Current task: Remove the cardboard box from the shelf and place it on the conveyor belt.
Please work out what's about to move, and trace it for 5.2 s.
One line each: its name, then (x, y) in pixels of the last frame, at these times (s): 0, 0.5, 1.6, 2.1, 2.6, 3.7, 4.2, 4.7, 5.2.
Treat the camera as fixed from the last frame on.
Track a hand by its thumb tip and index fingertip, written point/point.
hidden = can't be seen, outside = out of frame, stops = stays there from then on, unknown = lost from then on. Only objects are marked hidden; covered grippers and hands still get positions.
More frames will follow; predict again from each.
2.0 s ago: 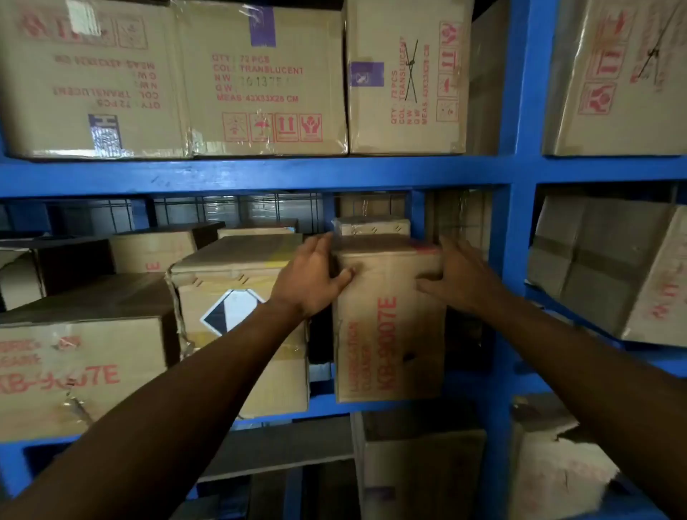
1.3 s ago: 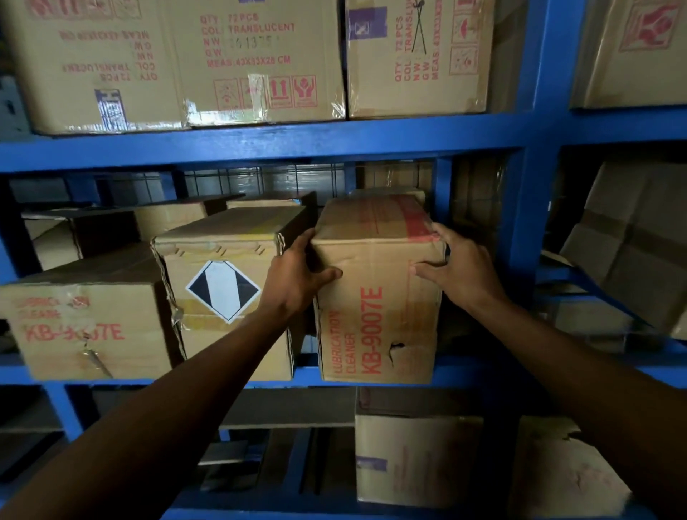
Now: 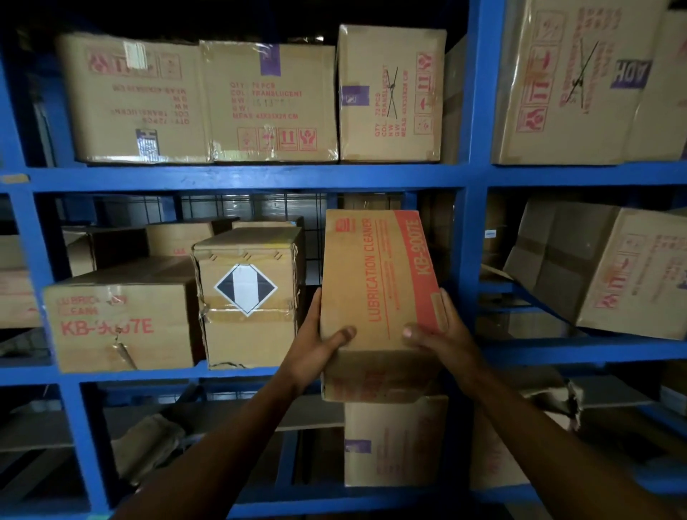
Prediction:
cardboard box with red stripe and Glodway print: (381, 302) (388, 354) outside outside outside hidden hidden hidden hidden
left hand: (355, 331)/(335, 288) (361, 363)/(325, 310) outside outside unknown
right hand: (406, 338)/(426, 292) (419, 365)/(428, 321) outside/(92, 462) outside outside unknown

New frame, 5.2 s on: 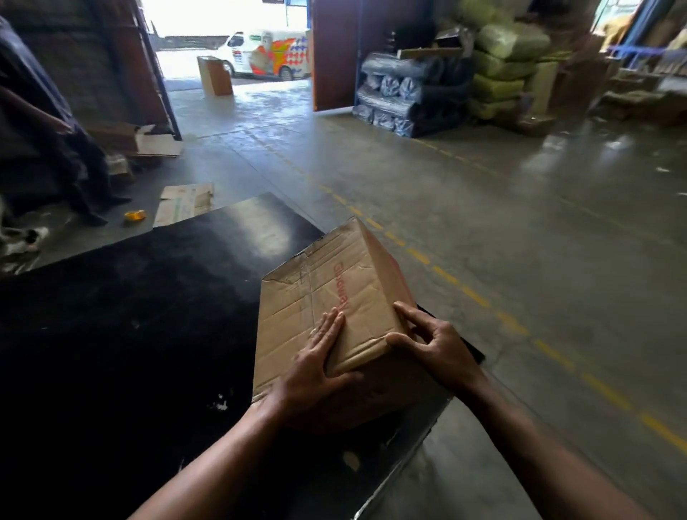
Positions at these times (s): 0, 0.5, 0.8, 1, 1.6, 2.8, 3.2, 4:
cardboard box with red stripe and Glodway print: (338, 322) (335, 325) (303, 342) (283, 358) (306, 332) (305, 328) (293, 341) (294, 339)
left hand: (363, 374)/(340, 309) (303, 388)/(275, 329) (272, 405)/(234, 345) (239, 452)/(219, 385) (314, 403)/(299, 354) (237, 382)/(230, 336) (251, 417)/(257, 383) (245, 367)/(223, 318)
right hand: (387, 336)/(393, 303) (379, 351)/(404, 299) (350, 391)/(382, 322) (348, 395)/(364, 327) (326, 403)/(359, 349) (327, 379)/(350, 334) (346, 373)/(348, 332) (303, 402)/(330, 348)

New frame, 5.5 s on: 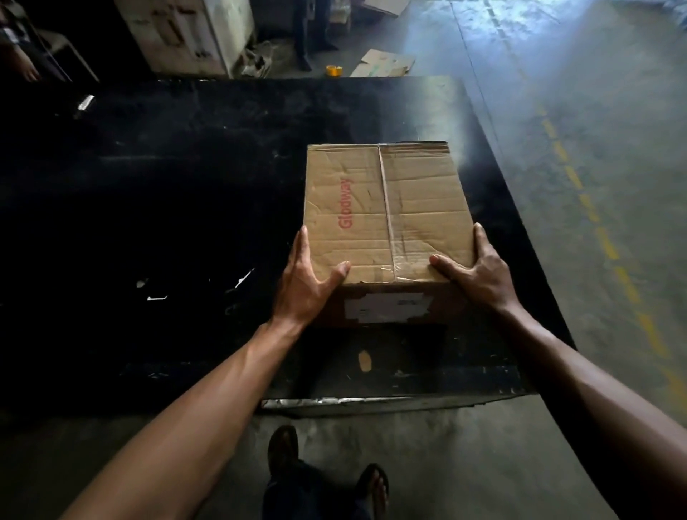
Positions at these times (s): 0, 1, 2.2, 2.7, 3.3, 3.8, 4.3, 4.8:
cardboard box with red stripe and Glodway print: (386, 231) (402, 256) hidden hidden hidden hidden hidden hidden
left hand: (348, 264)/(300, 225) (377, 237)/(353, 200) unknown
right hand: (433, 258)/(478, 222) (459, 288)/(476, 249) unknown

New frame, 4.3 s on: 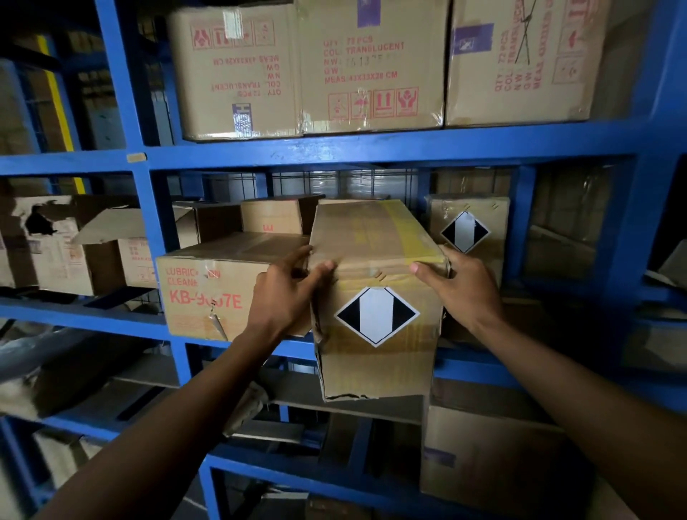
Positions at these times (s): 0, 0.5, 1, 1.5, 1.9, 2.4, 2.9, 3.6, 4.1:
cardboard box with diamond label and yellow stripe: (376, 300) (368, 300) (364, 299) (373, 297) (400, 308) (348, 474) outside hidden hidden
left hand: (331, 261)/(313, 241) (325, 305)/(312, 285) (326, 300)/(295, 261) (318, 300)/(302, 259) (378, 320)/(338, 270) outside/(246, 470) unknown
right hand: (414, 267)/(420, 254) (405, 282)/(416, 269) (380, 308)/(415, 251) (391, 293)/(421, 243) (440, 306)/(443, 260) (403, 437)/(385, 387) outside unknown

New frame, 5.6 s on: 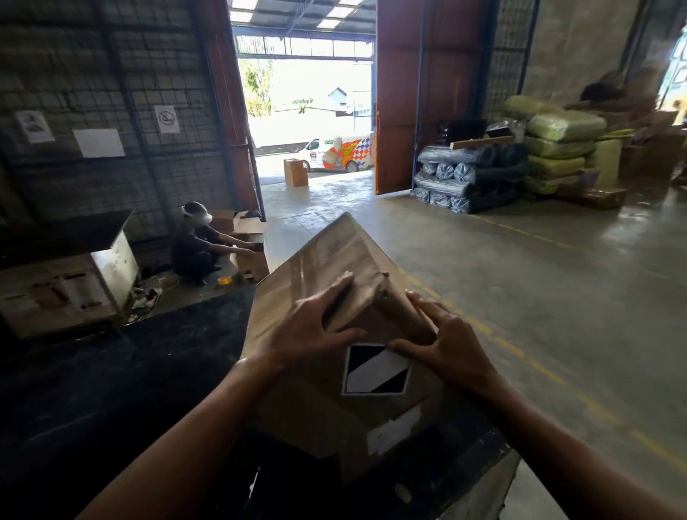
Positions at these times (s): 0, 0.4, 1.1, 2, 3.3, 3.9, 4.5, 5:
cardboard box with diamond label and yellow stripe: (343, 338) (366, 347) (367, 354) (358, 324) (342, 319) (314, 314) (326, 309) (361, 310)
left hand: (362, 331)/(349, 267) (349, 370)/(333, 310) (313, 386)/(291, 340) (337, 342)/(332, 299) (279, 328)/(284, 288) (280, 333)/(290, 300) (278, 305)/(286, 275) (309, 313)/(298, 300)
right hand: (387, 345)/(405, 288) (419, 353)/(432, 298) (419, 359)/(436, 308) (365, 358)/(387, 312) (351, 346)/(373, 306) (348, 337)/(369, 305) (326, 339)/(351, 299) (392, 311)/(418, 279)

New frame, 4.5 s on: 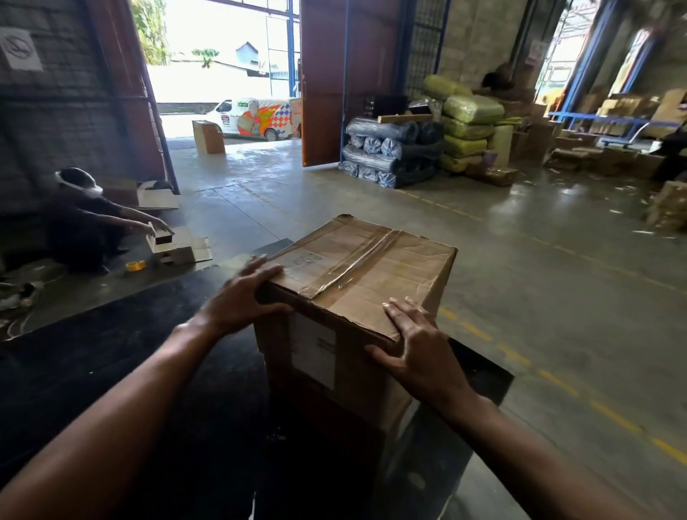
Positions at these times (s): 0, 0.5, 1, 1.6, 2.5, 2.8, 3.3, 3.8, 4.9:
cardboard box with diamond label and yellow stripe: (354, 306) (393, 303) (417, 295) (428, 294) (440, 291) (442, 292) (460, 290) (452, 289) hidden
left hand: (293, 306)/(283, 265) (335, 313)/(312, 297) (389, 305)/(331, 301) (431, 310)/(361, 306) (444, 307)/(361, 300) (445, 308)/(360, 300) (474, 313)/(382, 280) (545, 249)/(509, 228) unknown
right hand: (366, 344)/(386, 292) (433, 302)/(443, 263) (458, 287)/(439, 245) (456, 283)/(430, 243) (472, 290)/(450, 239) (477, 292)/(455, 241) (500, 289)/(467, 243) (592, 268)/(580, 238) unknown

